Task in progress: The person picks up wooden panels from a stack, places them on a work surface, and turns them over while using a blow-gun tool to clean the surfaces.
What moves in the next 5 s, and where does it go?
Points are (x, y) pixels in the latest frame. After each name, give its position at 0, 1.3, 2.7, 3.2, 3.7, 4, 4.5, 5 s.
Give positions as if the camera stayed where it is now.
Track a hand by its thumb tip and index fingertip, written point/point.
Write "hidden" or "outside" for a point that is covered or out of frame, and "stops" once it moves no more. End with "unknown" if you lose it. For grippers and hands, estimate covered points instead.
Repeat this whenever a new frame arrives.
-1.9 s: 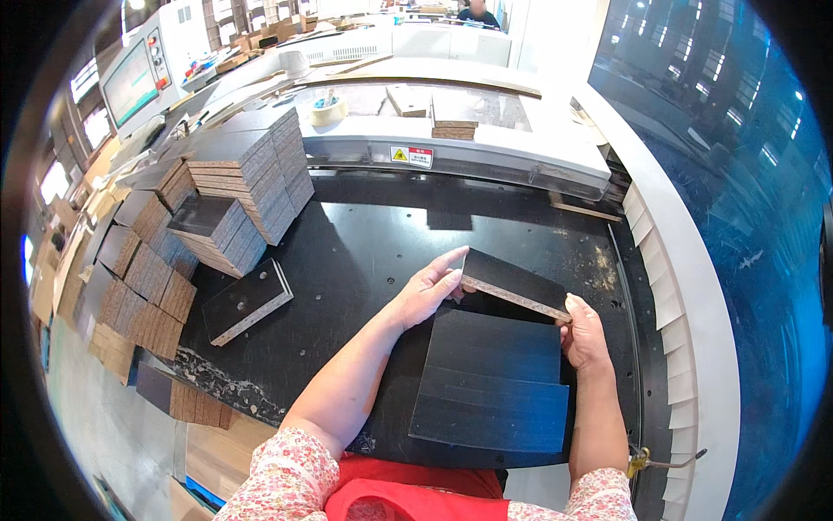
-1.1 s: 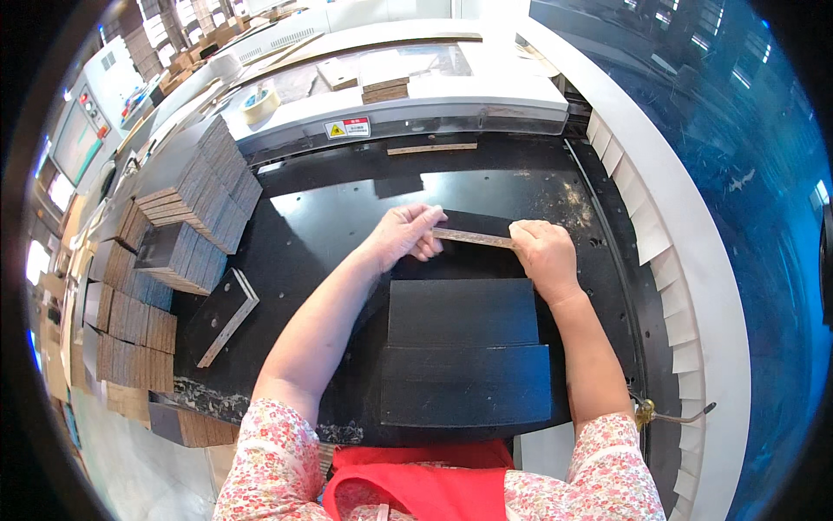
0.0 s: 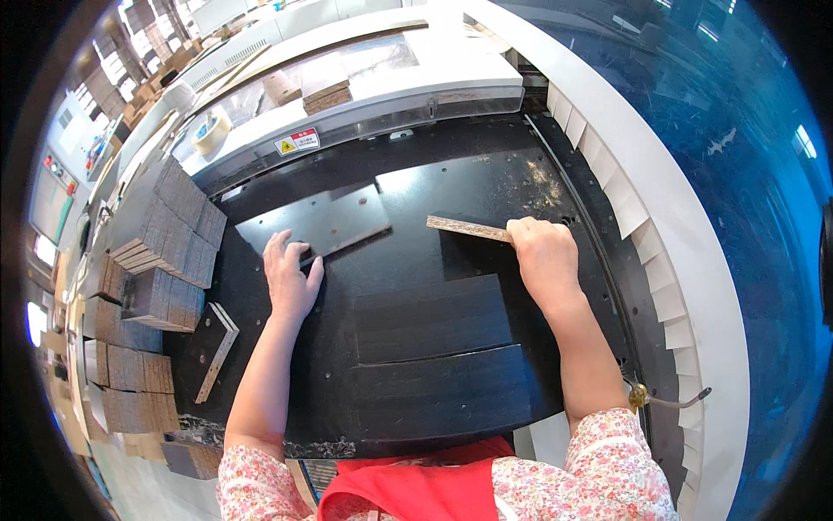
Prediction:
black laminated wooden panel: (479, 229) (492, 168) (506, 118) (507, 119) (507, 120) (507, 121) (497, 119) hidden
black wooden panel with drilled holes: (340, 224) (338, 229) (337, 226) (338, 228) (336, 227) (337, 230) (346, 242) (505, 160)
left hand: (314, 258)/(302, 245) (322, 263)/(296, 240) (319, 268)/(294, 241) (319, 269)/(293, 242) (325, 268)/(297, 242) (331, 265)/(303, 240) (339, 267)/(313, 237) (322, 296)/(305, 277)
right hand: (518, 235)/(517, 236) (525, 174)/(524, 176) (486, 132)/(521, 131) (482, 127)/(515, 134) (482, 127)/(517, 131) (480, 132)/(511, 136) (380, 251)/(373, 209) (516, 185)/(521, 133)

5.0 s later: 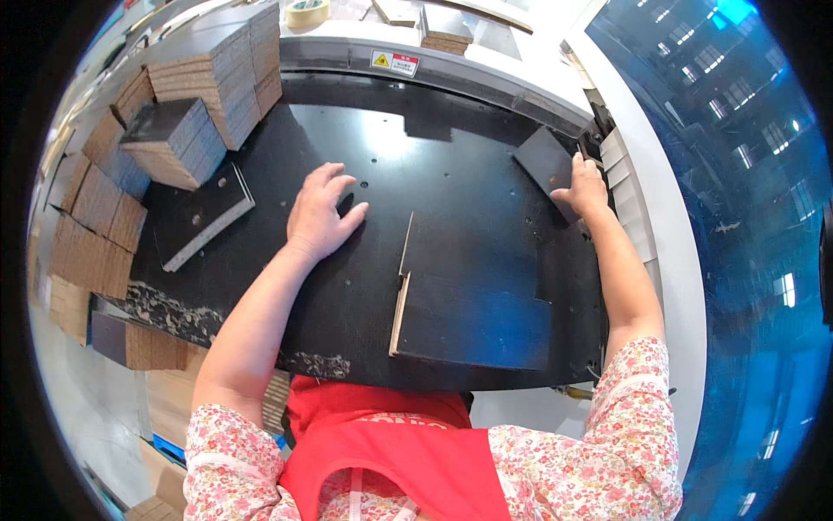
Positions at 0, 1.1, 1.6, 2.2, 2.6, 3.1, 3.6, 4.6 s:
black wooden panel with drilled holes: (552, 169) (595, 137) (591, 153) (588, 178) (596, 196) (556, 165) (553, 181) (552, 171)
right hand: (552, 193)/(575, 155) (588, 155)/(605, 146) (579, 169)/(586, 168) (581, 195)/(588, 199) (582, 210)/(588, 212) (581, 182)/(579, 170) (577, 193)/(574, 183) (552, 201)/(556, 198)

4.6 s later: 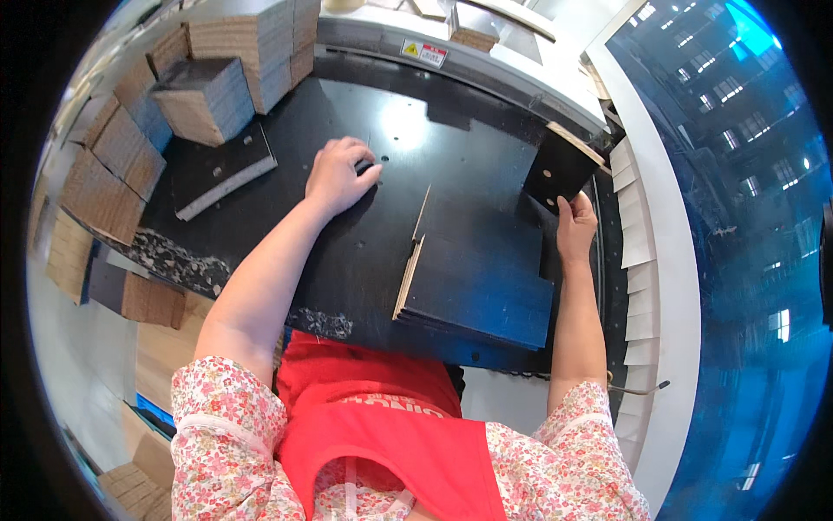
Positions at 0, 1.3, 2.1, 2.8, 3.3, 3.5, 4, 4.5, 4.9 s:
black wooden panel with drilled holes: (562, 169) (214, 164) (226, 164) stops
black laminated wooden panel: (479, 292) (479, 292) (479, 292) (495, 285) (463, 151) (462, 159) (490, 161) (495, 186) (482, 169)
left hand: (375, 169)/(369, 162) (165, 176)/(177, 194) (258, 182)/(250, 143) (422, 320)/(467, 241) (399, 124)/(448, 177) (408, 138)/(444, 182) (447, 188)/(452, 189) (448, 220)/(450, 210) (399, 196)/(409, 193)
right hand: (560, 199)/(564, 196) (572, 153)/(567, 140) (574, 157)/(573, 141) (567, 173)/(568, 150) (546, 168)/(547, 134) (550, 161)/(548, 137) (547, 161)/(548, 134) (549, 180)/(547, 158) (551, 182)/(545, 164)

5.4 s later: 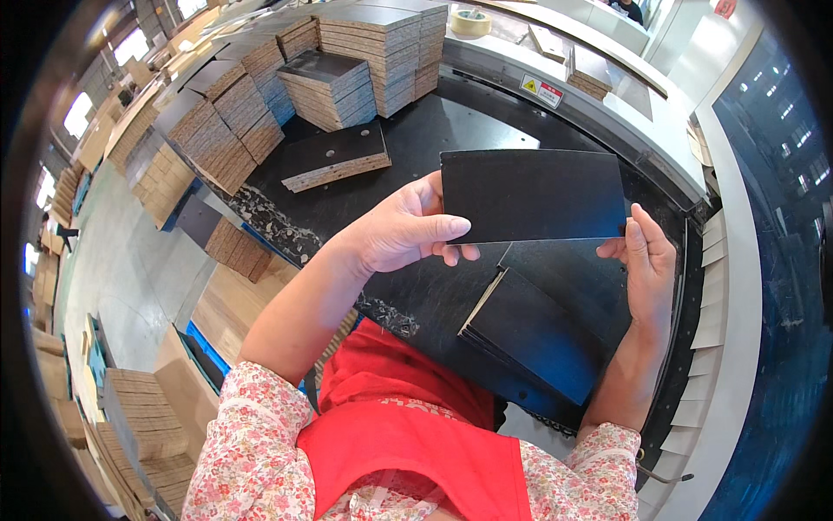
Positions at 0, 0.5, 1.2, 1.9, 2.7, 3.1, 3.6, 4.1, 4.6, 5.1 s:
black laminated wooden panel: (532, 195) (559, 200) (627, 259) (688, 229) (663, 212) (694, 227) (630, 258) (623, 255) stops
left hand: (465, 223)/(479, 190) (518, 213)/(526, 190) (481, 199)/(477, 177) (485, 196)/(482, 172) (481, 196)/(477, 171) (485, 197)/(481, 173) (485, 199)/(482, 180) (484, 206)/(483, 183) (482, 205)/(482, 184) (478, 200)/(479, 180)
right hand: (631, 224)/(624, 201) (590, 248)/(604, 216) (645, 282)/(648, 283) (694, 246)/(693, 246) (669, 226)/(669, 233) (692, 246)/(692, 247) (637, 281)/(642, 269) (634, 279)/(640, 268) unknown

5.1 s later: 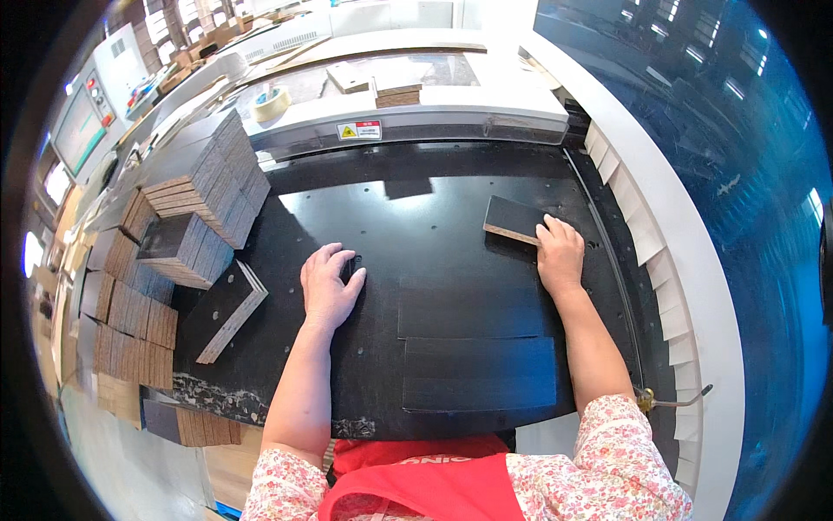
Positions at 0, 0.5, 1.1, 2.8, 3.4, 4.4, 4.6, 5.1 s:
left hand: (359, 273)/(349, 254) (361, 272)/(350, 253) (397, 276)/(388, 254) (384, 247)/(376, 235) (414, 233)/(410, 220) stops

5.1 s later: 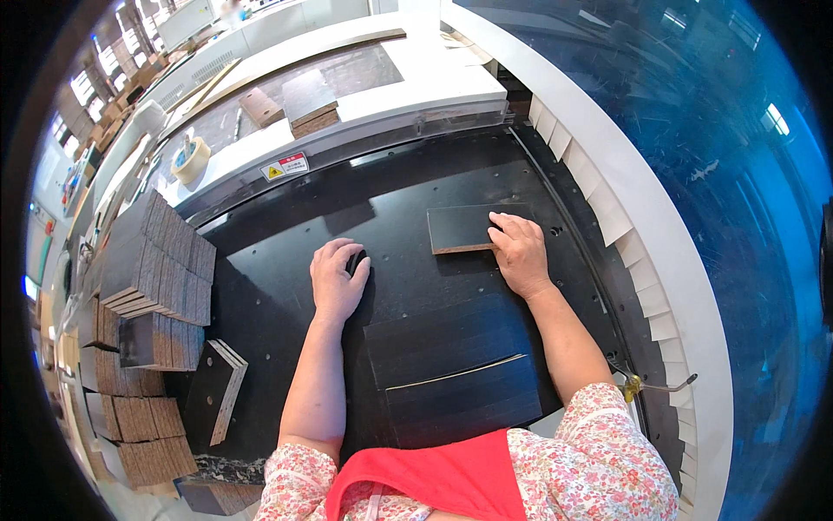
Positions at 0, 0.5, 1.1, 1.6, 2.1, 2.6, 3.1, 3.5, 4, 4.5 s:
black laminated wooden panel: hidden hidden hidden (372, 164) (369, 188) (352, 231) (354, 252) (352, 257) (351, 258) hidden
left hand: (364, 263)/(359, 250) (364, 263)/(359, 250) (364, 263)/(358, 251) (363, 223)/(350, 200) (357, 228)/(341, 202) (348, 251)/(316, 215) (349, 293)/(327, 269) (341, 301)/(317, 274) (341, 300)/(317, 274) unknown

